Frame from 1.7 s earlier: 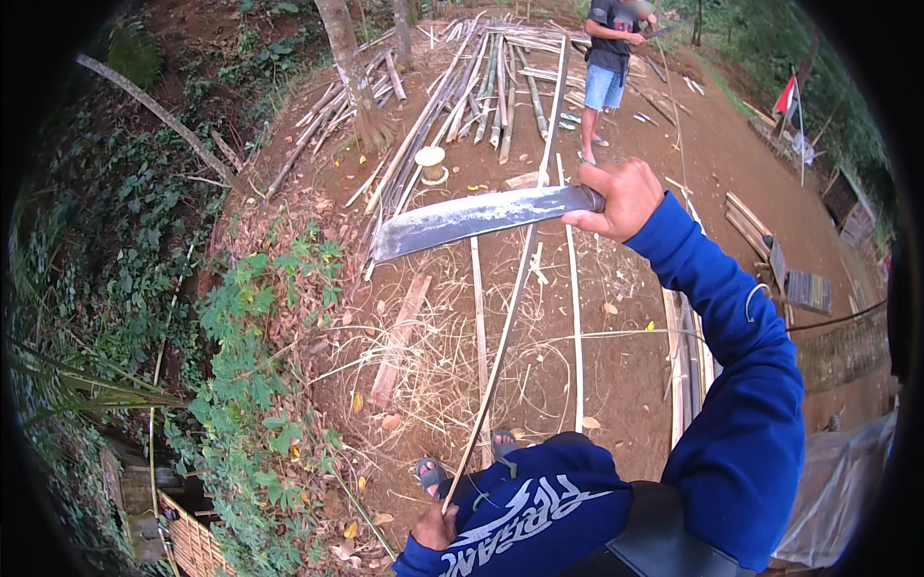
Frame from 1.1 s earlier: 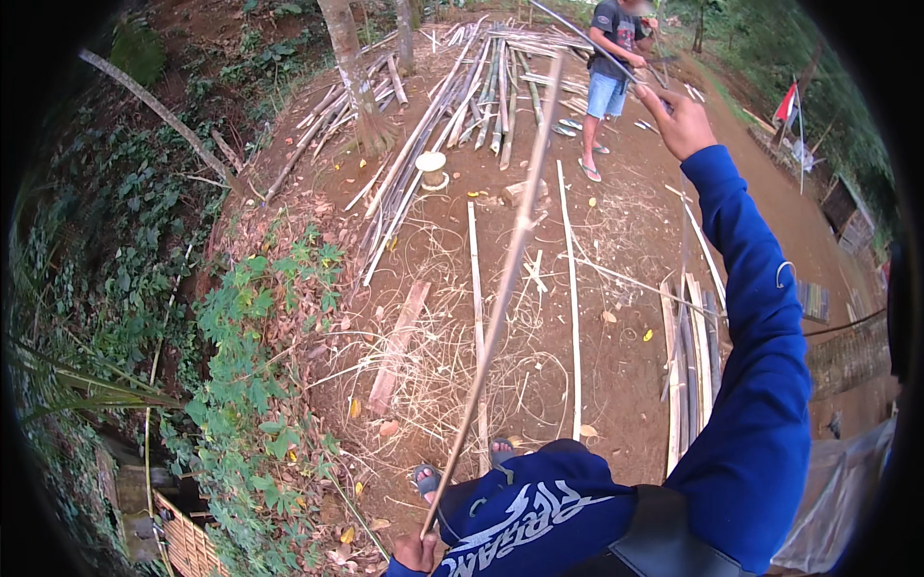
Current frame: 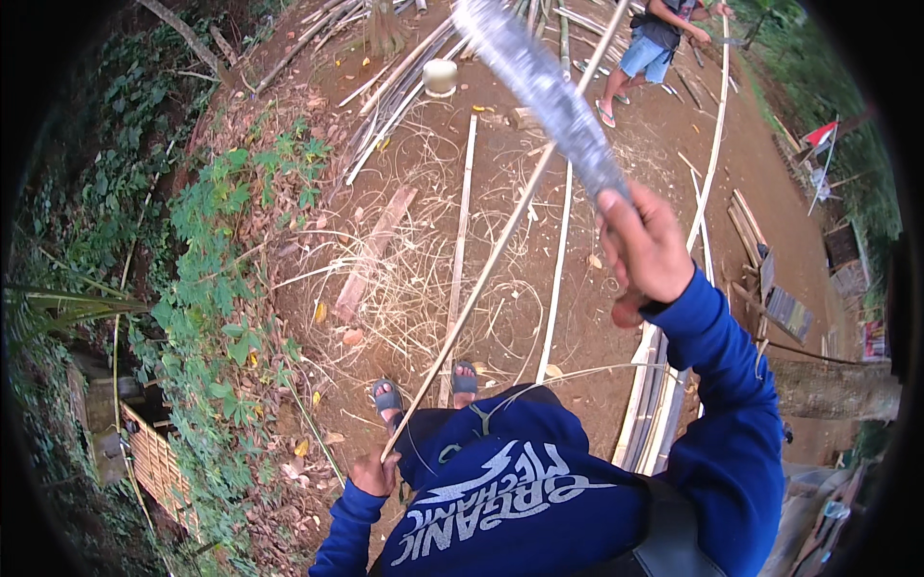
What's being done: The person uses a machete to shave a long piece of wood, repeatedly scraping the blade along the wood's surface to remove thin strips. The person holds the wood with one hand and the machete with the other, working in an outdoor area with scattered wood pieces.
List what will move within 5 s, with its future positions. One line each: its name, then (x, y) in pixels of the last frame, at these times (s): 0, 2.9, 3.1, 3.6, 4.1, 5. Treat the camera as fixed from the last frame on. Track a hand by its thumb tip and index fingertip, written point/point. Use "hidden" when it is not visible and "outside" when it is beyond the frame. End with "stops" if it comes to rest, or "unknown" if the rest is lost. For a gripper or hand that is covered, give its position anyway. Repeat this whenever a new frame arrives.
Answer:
machete with reddish handle: (585, 144) (343, 330) (325, 318) (273, 340) (264, 328) (429, 315)
long split bamboo strip: (502, 242) hidden (128, 362) (211, 426) (246, 451) (302, 389)
right hand: (603, 197)/(601, 219) (355, 341)/(350, 351) (332, 306)/(326, 339) (292, 309)/(273, 341) (273, 345)/(277, 348) (424, 351)/(431, 343)

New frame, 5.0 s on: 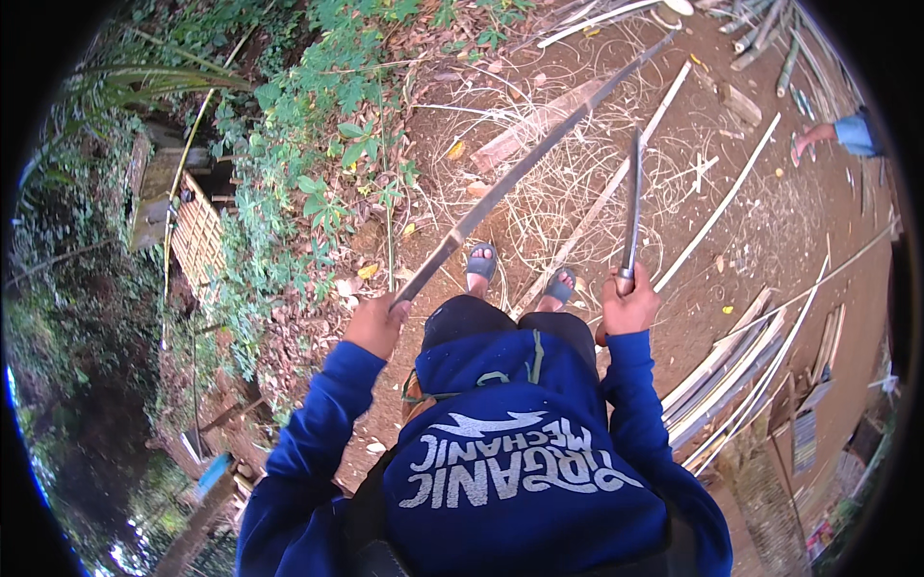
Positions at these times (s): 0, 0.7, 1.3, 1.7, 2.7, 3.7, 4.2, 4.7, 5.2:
machete with reddish handle: (631, 242) (457, 298) (449, 304) (492, 248) (589, 199) (526, 238) (460, 326) (452, 337) (462, 325)
long split bamboo strip: (456, 238) (514, 246) (516, 253) (514, 268) (529, 243) (520, 255) (506, 269) (505, 273) (491, 281)
left hand: (411, 302)/(403, 315) (455, 327)/(450, 340) (453, 336)/(451, 349) (451, 348)/(440, 361) (420, 383)/(410, 400) (414, 362)/(421, 386) (418, 353)/(425, 386) (421, 358)/(426, 388) (415, 350)/(418, 384)
right hand: (607, 272)/(615, 267) (507, 319)/(521, 307) (514, 313)/(522, 300) (538, 297)/(544, 285) (597, 225)/(609, 247) (565, 278)/(576, 273) (491, 364)/(529, 350) (516, 340)/(548, 331) (504, 353)/(532, 333)

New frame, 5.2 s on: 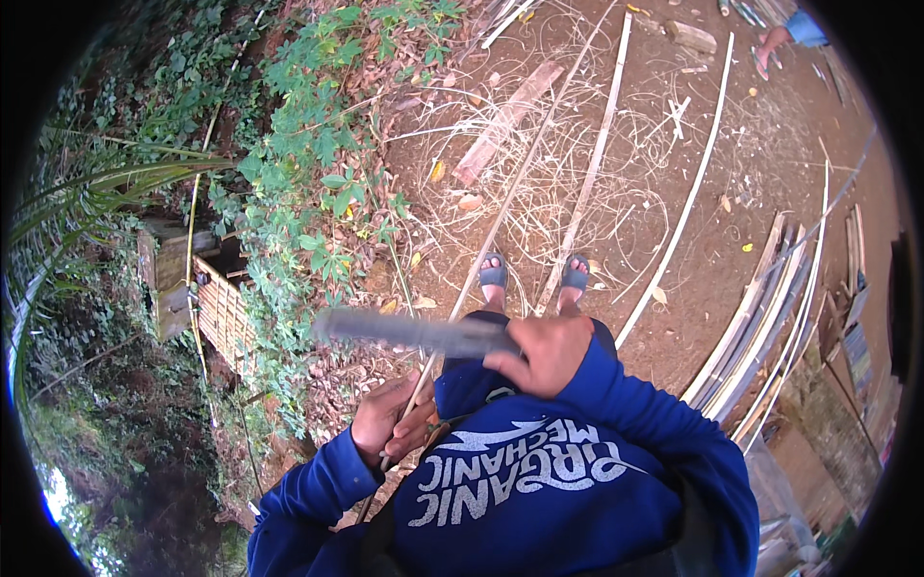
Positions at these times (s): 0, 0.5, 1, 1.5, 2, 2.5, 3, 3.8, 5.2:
machete with reddish handle: (450, 338) (539, 219) (548, 227) (589, 168) (589, 161) (658, 136) (564, 284) (541, 403) (594, 230)
long split bamboo strip: (466, 288) (495, 281) (512, 264) (530, 252) (545, 227) (553, 273) (554, 309) (555, 325) (536, 310)
left hand: (411, 372)/(420, 402) (433, 389)/(436, 420) (435, 396)/(445, 421) (450, 408)/(454, 430) (475, 422)/(473, 440) (501, 438)/(501, 459) (499, 419)/(529, 430) (509, 402)/(517, 443) (503, 347)/(516, 351)
right hand: (495, 354)/(524, 328) (557, 262)/(578, 267) (574, 254)/(587, 257) (607, 200)/(619, 214) (615, 182)/(629, 186) (647, 155)/(654, 177) (601, 317)/(610, 314) (579, 399)/(603, 364) (566, 254)/(567, 254)

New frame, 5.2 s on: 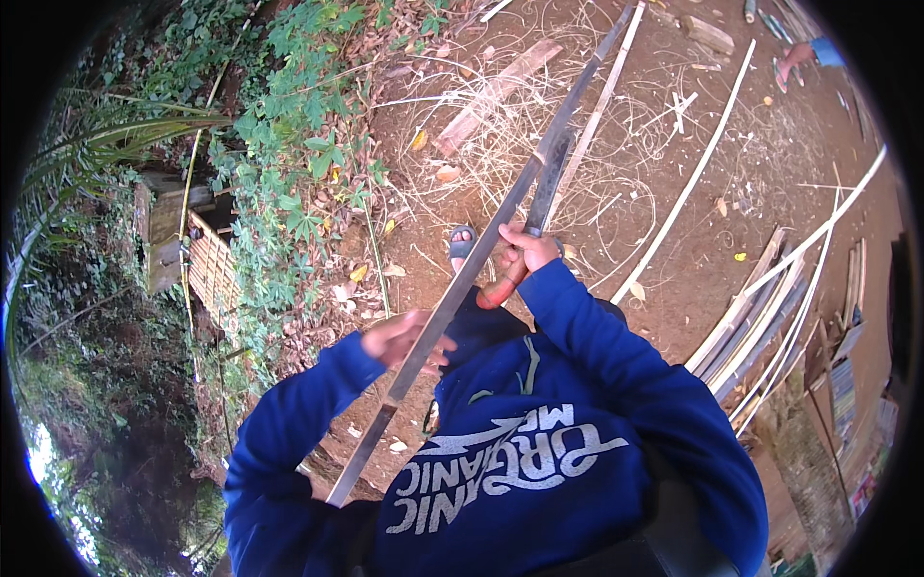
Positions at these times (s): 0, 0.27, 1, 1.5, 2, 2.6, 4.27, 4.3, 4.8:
machete with reddish handle: (540, 206) (540, 255) (476, 287) (550, 234) (444, 341) (450, 301) (495, 222) stops
long split bamboo strip: (462, 286) (479, 272) (490, 264) (493, 280) (467, 300) (440, 328) (475, 274) (476, 273) (484, 252)
left hand: (415, 320)/(439, 327) (460, 325)/(468, 323) (465, 334)/(470, 339) (463, 356)/(471, 354) (429, 322)/(452, 345) (425, 309)/(442, 325) (428, 320)/(438, 341) (426, 319)/(437, 341) (425, 324)/(433, 354)
right hand: (504, 230)/(508, 231) (528, 283)/(538, 277) (525, 315)/(535, 301) (577, 281)/(585, 271) (498, 359)/(508, 343) (486, 338)/(501, 330) (548, 253)/(553, 244) (546, 256)/(552, 247) (559, 237)/(563, 225)

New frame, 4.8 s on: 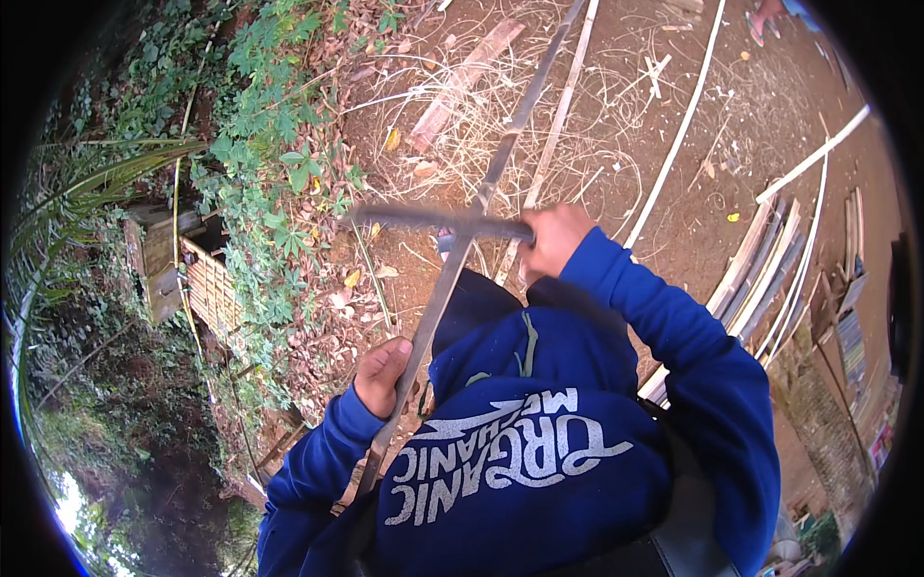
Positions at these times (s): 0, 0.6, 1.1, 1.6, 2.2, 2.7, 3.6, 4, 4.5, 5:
machete with reddish handle: (469, 225) (509, 170) (506, 207) (475, 283) (531, 201) (513, 253) (582, 158) (526, 179) (478, 173) (367, 211)
long split bamboo strip: (455, 263) (479, 249) (462, 256) (472, 264) (478, 273) (484, 285) (471, 279) (460, 274) (424, 221) (420, 152)
left hand: (404, 342)/(417, 368) (409, 348)/(418, 373) (400, 361)/(407, 388) (429, 402)/(410, 398) (429, 422)/(413, 423) (432, 423)/(418, 424) (418, 449)/(407, 439) (404, 453)/(392, 429) (402, 263)/(414, 269) (366, 271)/(386, 262)
right hand: (533, 233)/(537, 220) (560, 200)/(562, 189) (563, 205)/(571, 195) (515, 301)/(547, 283) (540, 242)/(572, 252) (544, 272)/(573, 270) (558, 167)/(556, 186) (491, 208)/(499, 206) (442, 228)/(454, 226) (444, 228)/(459, 212)

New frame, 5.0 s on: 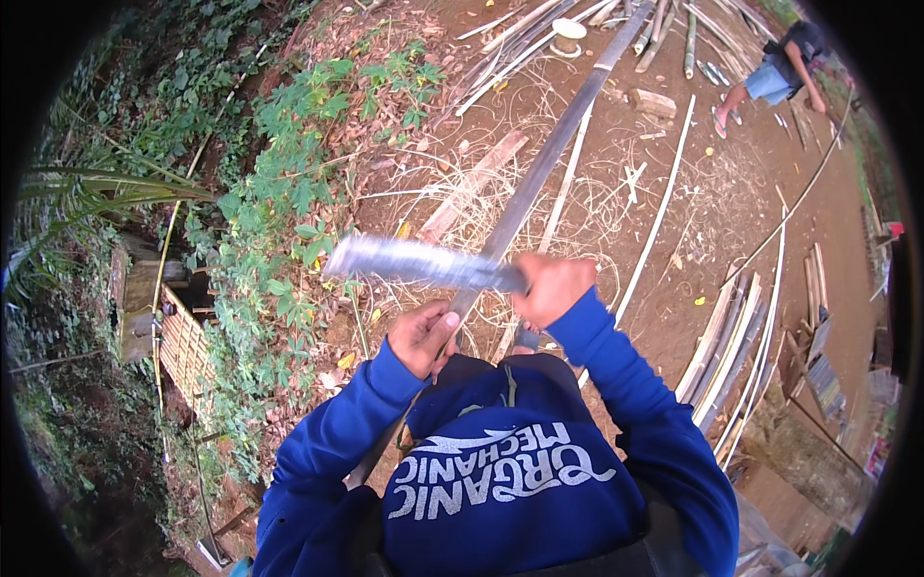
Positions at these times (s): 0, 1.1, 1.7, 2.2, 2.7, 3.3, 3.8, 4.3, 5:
machete with reddish handle: (455, 270) (574, 134) (600, 115) (663, 56) (396, 264) (395, 246) (405, 236) (446, 194) (461, 201)
long split bamboo strip: (505, 231) (516, 156) (534, 143) (509, 160) (439, 203) (438, 206) (437, 202) (449, 207) (455, 152)
left hand: (453, 316)/(463, 313) (406, 321)/(416, 323) (393, 368)/(387, 346) (388, 368)/(382, 348) (415, 293)/(415, 284) (410, 292)/(407, 267) (407, 302)/(407, 287) (403, 328)/(401, 317) (385, 349)/(380, 338)
right hand: (514, 289)/(528, 277) (591, 198)/(599, 191) (622, 163)/(628, 156) (663, 105)/(677, 118) (427, 285)/(472, 269) (425, 277)/(485, 252) (442, 263)/(495, 241) (508, 201)/(547, 192) (512, 194)/(563, 188)

